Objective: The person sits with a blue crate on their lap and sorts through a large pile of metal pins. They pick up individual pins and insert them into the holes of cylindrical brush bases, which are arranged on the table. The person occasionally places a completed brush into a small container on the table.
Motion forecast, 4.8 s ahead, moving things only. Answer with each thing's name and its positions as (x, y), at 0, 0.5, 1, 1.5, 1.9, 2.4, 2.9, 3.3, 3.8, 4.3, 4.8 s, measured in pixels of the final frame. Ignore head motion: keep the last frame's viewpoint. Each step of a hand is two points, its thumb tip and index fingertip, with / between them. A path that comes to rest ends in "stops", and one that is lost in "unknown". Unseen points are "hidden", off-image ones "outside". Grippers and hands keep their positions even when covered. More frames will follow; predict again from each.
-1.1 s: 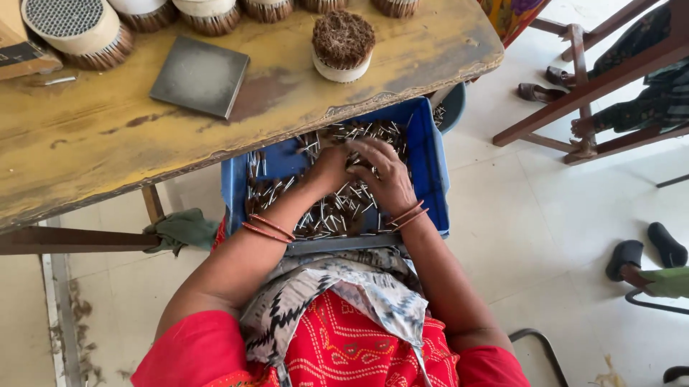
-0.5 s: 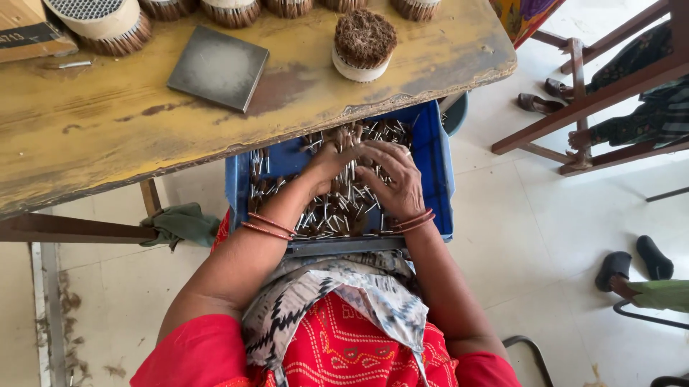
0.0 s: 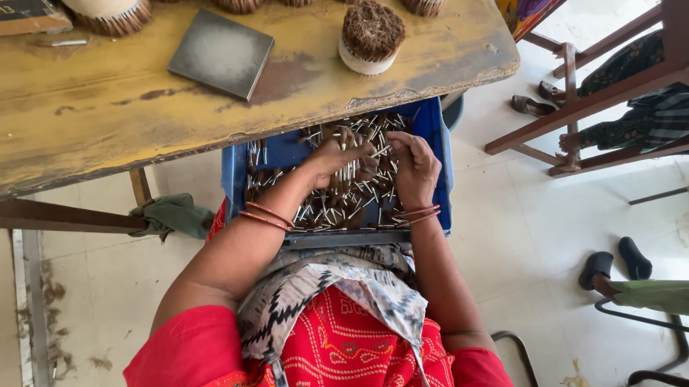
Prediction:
bunch of metal pins with brown bristles: (350, 156) (347, 152) (354, 142) (357, 143) (348, 147) (355, 141) (358, 146) (357, 142) (349, 150) (353, 139) (348, 136)
left hand: (371, 152)/(365, 151) (352, 129)/(361, 137) (370, 141)/(377, 141) (365, 157)/(362, 151) (364, 145)/(364, 138) (371, 152)/(370, 143) (372, 163)/(372, 144) (373, 147)/(369, 135) (373, 175)/(372, 144) (368, 164)/(373, 158) (362, 152)/(370, 142)
right hand: (398, 144)/(391, 135) (348, 182)/(334, 171) (357, 177)/(361, 158) (372, 166)/(363, 153) (351, 182)/(364, 139) (379, 158)/(374, 145) (373, 157)/(377, 140) (383, 154)/(389, 145) (350, 184)/(357, 134) (364, 162)/(361, 146) (365, 159)/(361, 142)

